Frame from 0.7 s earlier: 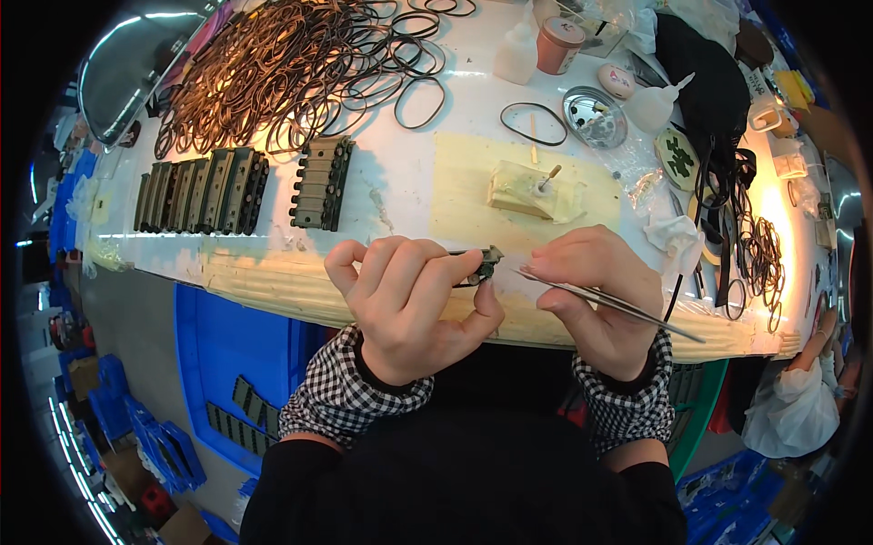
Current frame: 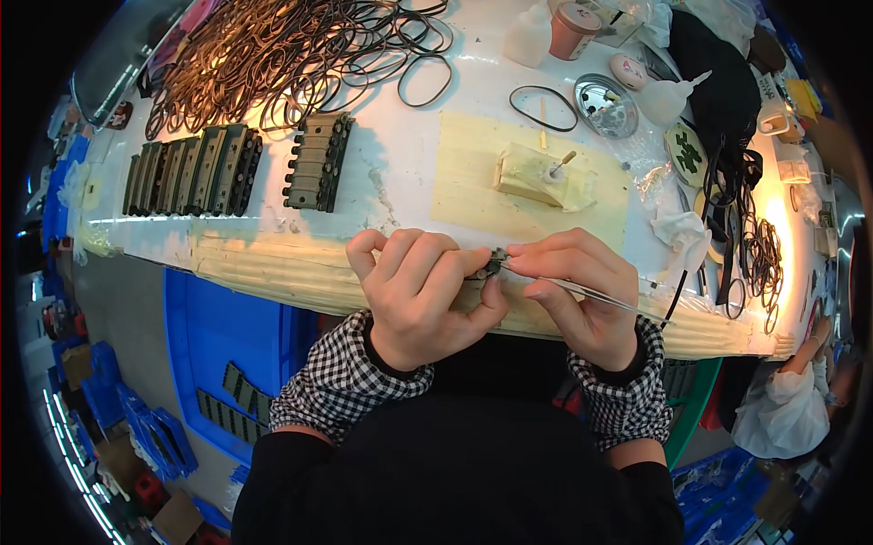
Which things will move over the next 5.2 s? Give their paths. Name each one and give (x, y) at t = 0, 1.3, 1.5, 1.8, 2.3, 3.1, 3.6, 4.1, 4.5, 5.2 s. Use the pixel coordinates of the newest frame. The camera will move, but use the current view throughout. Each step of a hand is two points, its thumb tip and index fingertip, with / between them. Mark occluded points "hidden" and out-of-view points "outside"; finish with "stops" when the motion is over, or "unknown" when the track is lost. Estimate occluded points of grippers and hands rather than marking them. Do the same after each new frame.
dark green toy tank chassis: (483, 264) (447, 268) (451, 281) (458, 295) (464, 311) (464, 318) (388, 270) (370, 276) (456, 340) (457, 271)
metal tweezers: (597, 296) (555, 323) (549, 335) (554, 350) (563, 333) (554, 332) (670, 363) (642, 364) (535, 361) (551, 294)
left hand: (487, 275)/(478, 259) (446, 278)/(452, 266) (450, 289)/(456, 278) (462, 303)/(462, 278) (480, 309)/(477, 275) (475, 320)/(476, 290) (379, 254)/(378, 222) (365, 269)/(355, 239) (463, 356)/(448, 305) (402, 289)/(386, 244)
right hand: (518, 292)/(522, 264) (482, 301)/(519, 297) (482, 304)/(513, 310) (488, 311)/(518, 314) (500, 297)/(528, 284) (492, 304)/(518, 292) (650, 305)/(651, 296) (604, 317)/(612, 311) (474, 353)/(496, 344) (483, 279)/(507, 280)

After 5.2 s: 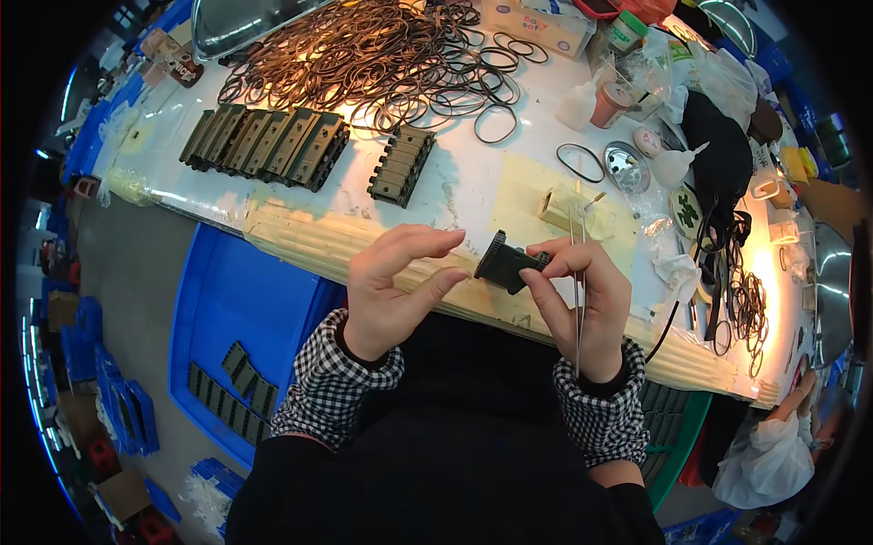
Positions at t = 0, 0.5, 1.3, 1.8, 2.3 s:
dark green toy tank chassis: (510, 264) (506, 280) (480, 286) (280, 145) (241, 131)
metal tweezers: (580, 289) (562, 305) (529, 334) (588, 328) (572, 330)
left hand: (461, 274)/(460, 233) (484, 284)/(481, 251) (458, 302)/(474, 274) (272, 176)/(263, 162) (224, 156)/(227, 141)
right hand: (528, 274)/(549, 274) (518, 294)/(534, 296) (487, 331)/(505, 326) (543, 317)/(568, 315) (535, 319)/(553, 313)

